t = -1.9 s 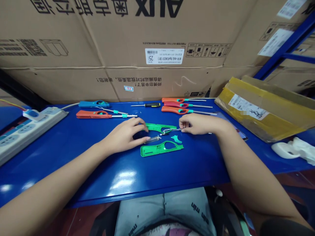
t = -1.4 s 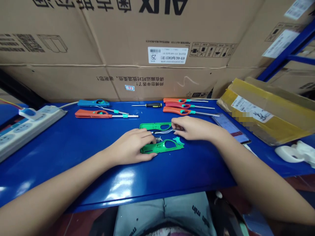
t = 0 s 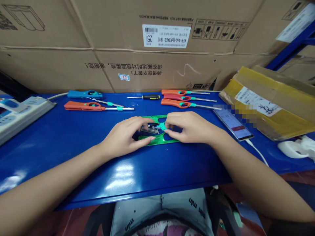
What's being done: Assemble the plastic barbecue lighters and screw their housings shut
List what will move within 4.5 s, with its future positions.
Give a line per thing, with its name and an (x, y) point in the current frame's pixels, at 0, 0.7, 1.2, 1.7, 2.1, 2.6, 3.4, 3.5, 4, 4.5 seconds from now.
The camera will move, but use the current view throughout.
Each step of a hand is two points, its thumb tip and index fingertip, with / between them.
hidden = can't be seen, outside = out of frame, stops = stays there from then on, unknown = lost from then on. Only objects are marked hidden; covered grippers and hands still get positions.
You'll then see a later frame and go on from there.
teal plastic trigger: (162, 127) (156, 131) (160, 136) (165, 138) (163, 137) (160, 138) stops
metal nozzle tube with wired igniter: (185, 120) (185, 120) (185, 120) (185, 120) (185, 120) (178, 122) (175, 123) (175, 123) (176, 124) (179, 135)
left hand: (153, 139)/(154, 124) (155, 131)/(155, 129) (157, 138)/(158, 130) (157, 146)/(159, 137) (156, 146)/(159, 137) (151, 138)/(154, 129) (147, 127)/(148, 127) (147, 126)/(148, 126) (149, 130)/(150, 127) (150, 141)/(157, 134)
right hand: (167, 131)/(170, 132) (158, 137)/(160, 136) (158, 137)/(161, 135) (163, 136)/(167, 139) (163, 134)/(167, 130) (180, 123)/(181, 123) (178, 126)/(176, 128) (178, 126)/(176, 128) (178, 128)/(179, 125) (182, 137)/(186, 139)

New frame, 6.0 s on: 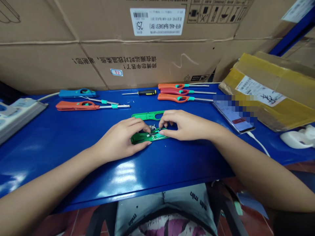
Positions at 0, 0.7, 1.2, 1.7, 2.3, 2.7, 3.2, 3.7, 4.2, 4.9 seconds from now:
teal plastic trigger: (158, 133) (156, 131) (155, 131) (156, 131) (168, 122) (167, 122) (167, 122) (166, 122) (162, 117) (163, 117)
metal nozzle tube with wired igniter: (170, 132) (169, 134) (169, 135) (173, 135) (177, 134) (174, 133) (177, 130) (176, 131) stops
clear lighter fuel tank: (149, 128) (149, 128) (149, 128) (149, 128) (149, 128) (149, 128) (149, 128) (149, 128) (147, 126) (140, 119)
left hand: (149, 141)/(150, 134) (149, 142)/(150, 135) (148, 140)/(149, 137) (151, 144)/(152, 140) (151, 137)/(153, 136) (150, 134)/(151, 133) (150, 135)/(151, 132) (150, 135)/(153, 133) (151, 135)/(152, 132) (141, 121)/(141, 120)
right hand: (161, 133)/(161, 131) (163, 128)/(162, 133) (157, 130)/(162, 132) (157, 134)/(161, 136) (169, 120)/(176, 121) (173, 133)/(181, 133) (171, 127)/(180, 127) (169, 124)/(165, 120) (164, 119)/(161, 116) (165, 120)/(165, 118)

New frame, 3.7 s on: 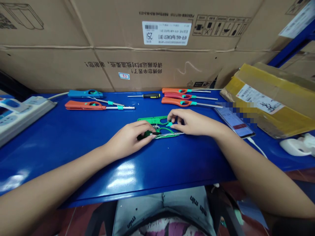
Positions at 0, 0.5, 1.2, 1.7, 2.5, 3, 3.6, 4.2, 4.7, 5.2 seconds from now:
green lighter housing half: (157, 135) (158, 136) (155, 137) (156, 135) (155, 136) (156, 138) (155, 141) stops
teal plastic trigger: (169, 125) (165, 120) (167, 119) (169, 122) (165, 121) (163, 130) (162, 133) (161, 132) (166, 130) (166, 131)
metal nozzle tube with wired igniter: (179, 134) (177, 134) (177, 134) (178, 133) (179, 137) (178, 137) (178, 139) stops
clear lighter fuel tank: (153, 127) (153, 127) (146, 121) stops
left hand: (154, 136)/(157, 134) (155, 137)/(156, 133) (146, 122)/(146, 121) (152, 141)/(154, 133) (152, 137)/(153, 134) (152, 137)/(153, 136) (153, 136)/(155, 134) (154, 137)/(157, 135) (154, 136)/(155, 135) (155, 140)/(155, 138)
right hand: (172, 127)/(169, 123) (167, 122)/(165, 119) (168, 122)/(168, 121) (169, 123)/(168, 120) (164, 124)/(164, 121) (160, 132)/(163, 129) (161, 135)/(162, 132) (160, 133)/(163, 132) (163, 127)/(168, 128) (164, 129)/(167, 129)

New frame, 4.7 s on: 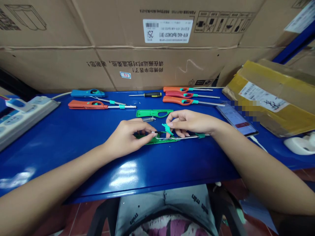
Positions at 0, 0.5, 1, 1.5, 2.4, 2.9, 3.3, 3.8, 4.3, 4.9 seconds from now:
metal nozzle tube with wired igniter: (181, 138) (181, 139) (181, 139) (176, 139) (172, 139) (171, 139) (170, 139) (170, 140) (176, 142) (173, 141)
right hand: (165, 126)/(169, 127) (166, 127)/(168, 128) (173, 122)/(170, 122) (168, 138)/(168, 140) (172, 140)/(170, 142) (166, 143)/(167, 142) (163, 140)/(165, 141) (166, 139)/(165, 145) (175, 146)/(170, 144) (175, 141)/(172, 142)

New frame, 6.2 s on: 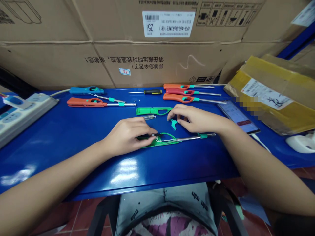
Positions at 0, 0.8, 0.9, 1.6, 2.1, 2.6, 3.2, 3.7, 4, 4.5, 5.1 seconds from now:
teal plastic trigger: (174, 124) (167, 127) (167, 129) (167, 136) (165, 137) (165, 137) (165, 138) (165, 139) (165, 139) (166, 139) (169, 139)
left hand: (155, 138)/(159, 135) (155, 137)/(158, 136) (155, 138)/(158, 136) (155, 140)/(157, 138) (155, 139)/(157, 137) (156, 139)/(159, 137) (156, 148)/(158, 136) (156, 147)/(158, 140) (156, 145)/(159, 139) stops
right hand: (178, 122)/(170, 122) (171, 132)/(163, 129) (172, 132)/(163, 129) (171, 141)/(165, 137) (162, 137)/(160, 138) (162, 136)/(162, 136) (161, 137)/(163, 136) (162, 137)/(163, 138) (161, 137)/(161, 137) (160, 139)/(160, 135) (164, 138)/(164, 135)

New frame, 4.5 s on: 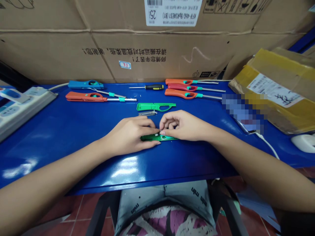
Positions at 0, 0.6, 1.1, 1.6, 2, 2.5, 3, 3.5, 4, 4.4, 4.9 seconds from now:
left hand: (158, 142)/(159, 135) (159, 142)/(161, 134) (159, 141)/(160, 134) (159, 142)/(161, 134) (160, 142)/(163, 135) (159, 142)/(162, 135) (158, 140)/(161, 134) (161, 144)/(163, 136) (161, 143)/(164, 132) stops
right hand: (161, 135)/(162, 131) (165, 134)/(166, 132) (164, 132)/(166, 134) (166, 133)/(167, 137) (166, 135)/(169, 138) (163, 134)/(169, 130) (167, 132)/(168, 135) (172, 132)/(170, 138) (168, 132)/(167, 131) (166, 129)/(170, 131) (179, 135)/(178, 136)

